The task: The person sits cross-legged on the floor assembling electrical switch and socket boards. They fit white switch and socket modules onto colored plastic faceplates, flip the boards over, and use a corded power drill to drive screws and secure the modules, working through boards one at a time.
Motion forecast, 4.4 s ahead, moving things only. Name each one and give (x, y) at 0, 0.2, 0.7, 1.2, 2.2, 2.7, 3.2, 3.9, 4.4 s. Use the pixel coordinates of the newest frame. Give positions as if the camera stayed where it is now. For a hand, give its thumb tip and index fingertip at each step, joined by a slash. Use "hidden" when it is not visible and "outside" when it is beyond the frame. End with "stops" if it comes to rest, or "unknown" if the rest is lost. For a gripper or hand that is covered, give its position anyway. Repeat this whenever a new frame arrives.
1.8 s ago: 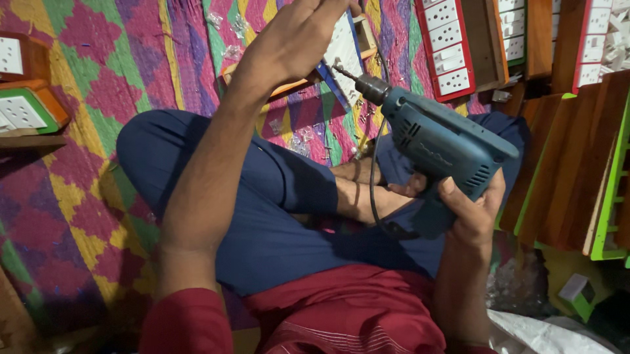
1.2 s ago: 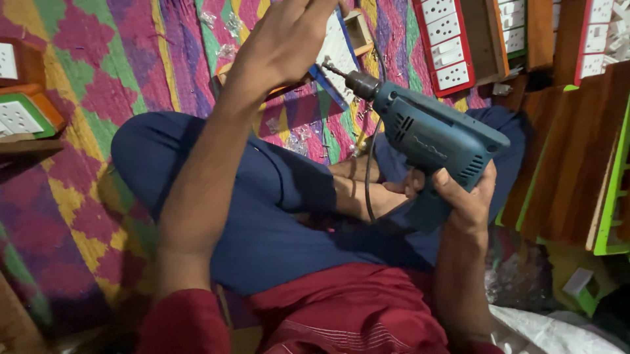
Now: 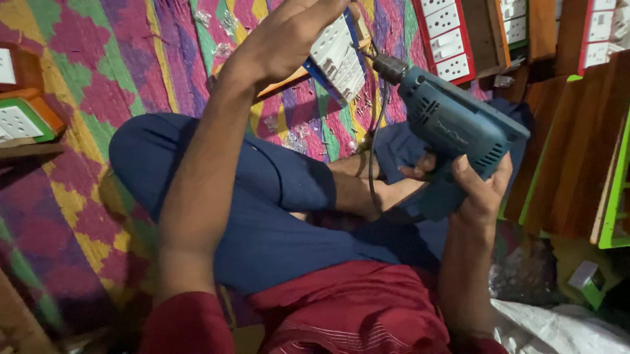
teal corded power drill: (455, 126) (455, 125) (457, 126) (432, 138) (445, 123) (471, 109) (488, 111) stops
blue faceplate with white switches and sockets: (335, 54) (336, 54) (336, 55) (324, 51) (321, 50) hidden hidden (373, 43) (401, 52)
left hand: (337, 0)/(348, 28) outside/(343, 32) outside/(353, 12) (317, 4)/(321, 15) outside/(299, 16) unknown
right hand: (460, 157)/(458, 124) (459, 157)/(456, 125) (455, 156)/(449, 129) (444, 168)/(445, 133) (455, 154)/(444, 126) (462, 119)/(456, 114) (460, 117)/(485, 108) (455, 49)/(467, 38) (444, 58)/(495, 33)

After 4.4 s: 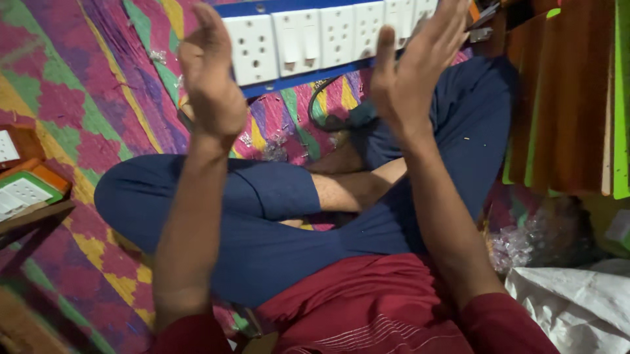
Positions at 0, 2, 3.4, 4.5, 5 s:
blue faceplate with white switches and sockets: (330, 39) (245, 67) (253, 68) (318, 85) (324, 69)
orange wooden switchboard box: (187, 110) (256, 89) (279, 74) (319, 68) (325, 43)
left hand: (227, 34)/(227, 16) (232, 36)/(215, 26) (273, 90)/(244, 46) (273, 97)/(257, 31) (261, 83)/(249, 40)
right hand: (384, 31)/outside (291, 78)/(251, 19) (417, 2)/outside (365, 93)/(350, 48) (379, 43)/outside

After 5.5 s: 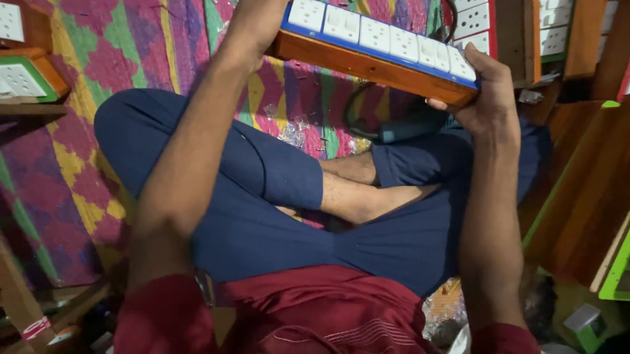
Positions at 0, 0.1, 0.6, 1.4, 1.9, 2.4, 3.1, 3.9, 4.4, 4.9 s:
blue faceplate with white switches and sockets: (382, 39) (384, 33) (393, 33) (385, 148) (380, 114) (348, 15) outside outside outside outside
orange wooden switchboard box: (372, 69) (375, 62) (386, 66) (392, 109) (391, 68) (341, 54) outside outside outside outside
left hand: outside/(299, 3) outside/(299, 3) outside (195, 76)/(265, 22) outside/(264, 42) outside outside outside outside (380, 7)/outside
right hand: (476, 42)/(443, 48) (474, 42)/(442, 47) (505, 46)/(503, 23) (513, 180)/(567, 132) (518, 112)/(518, 96) (450, 49)/(419, 39) outside outside (459, 86)/(480, 96) (389, 99)/(453, 59)

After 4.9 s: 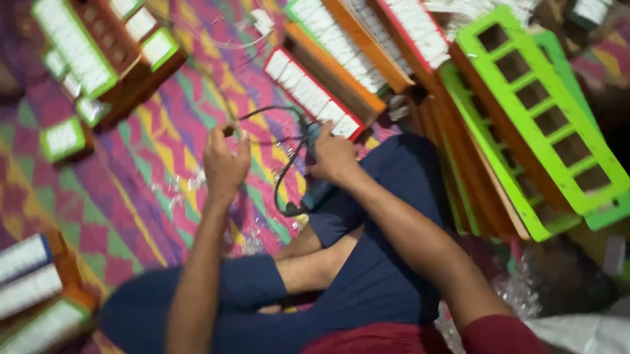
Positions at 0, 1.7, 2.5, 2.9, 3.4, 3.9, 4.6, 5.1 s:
teal corded power drill: (315, 162) (315, 162) (315, 162) (315, 162) (318, 155) (334, 124) (321, 133) (251, 201)
red faceplate with white switches and sockets: (313, 94) hidden (54, 217) (69, 205) (162, 174) (160, 186) stops
orange wooden switchboard box: (335, 74) (321, 72) (164, 211) (116, 227) stops
right hand: (310, 172)/(334, 120) (365, 103)/(378, 94) (216, 169)/(220, 162) (247, 147)/(257, 142) (309, 173)/(344, 147) (331, 134)/(351, 100) (327, 162)/(324, 138) (266, 243)/(253, 206)

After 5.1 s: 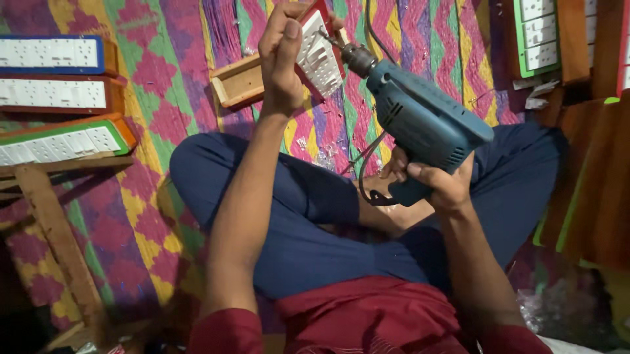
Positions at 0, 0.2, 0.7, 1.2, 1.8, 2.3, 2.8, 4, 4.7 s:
teal corded power drill: (425, 120) (431, 116) (433, 116) (433, 114) (424, 119) (405, 131) (390, 142) (401, 139) (407, 136)
red faceplate with white switches and sockets: (319, 53) (319, 55) (319, 54) (321, 53) (320, 53) (301, 50) (297, 50) (299, 55) (303, 57)
left hand: (290, 28)/(316, 15) (294, 26)/(321, 13) (295, 25)/(319, 10) (300, 24)/(326, 17) (298, 27)/(320, 9) (260, 6)/(263, 23) (262, 11)/(261, 44) (268, 15)/(270, 56) (272, 16)/(269, 54)
right hand: (414, 170)/(407, 125) (416, 167)/(410, 122) (419, 167)/(413, 119) (419, 160)/(412, 128) (410, 164)/(413, 124) (401, 181)/(398, 136) (387, 191)/(392, 135) (398, 187)/(390, 142) (403, 187)/(401, 143)

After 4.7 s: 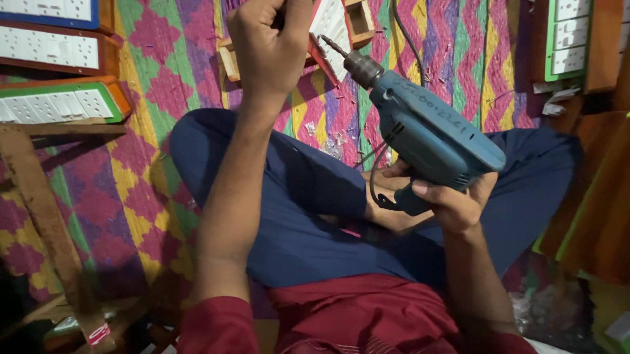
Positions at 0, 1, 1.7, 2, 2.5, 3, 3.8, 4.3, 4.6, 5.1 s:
teal corded power drill: (431, 133) (435, 130) (436, 133) (450, 124) (447, 121) (445, 120) (426, 131) (418, 127) stops
red faceplate with white switches and sockets: (330, 34) (332, 37) (331, 40) (333, 43) (332, 43) (333, 43) (316, 38) stops
left hand: outside/(292, 27) outside/(295, 31) outside/(304, 20) (318, 5)/(319, 30) (316, 5)/(327, 19) (316, 4)/(333, 10) outside/(281, 8) outside/(289, 7) outside/(288, 13) outside/(288, 8)
right hand: (422, 186)/(424, 140) (427, 180)/(422, 150) (427, 179)/(429, 138) (438, 168)/(441, 130) (435, 167)/(440, 129) (429, 162)/(436, 129) (424, 175)/(420, 140) (415, 171)/(412, 139) stops

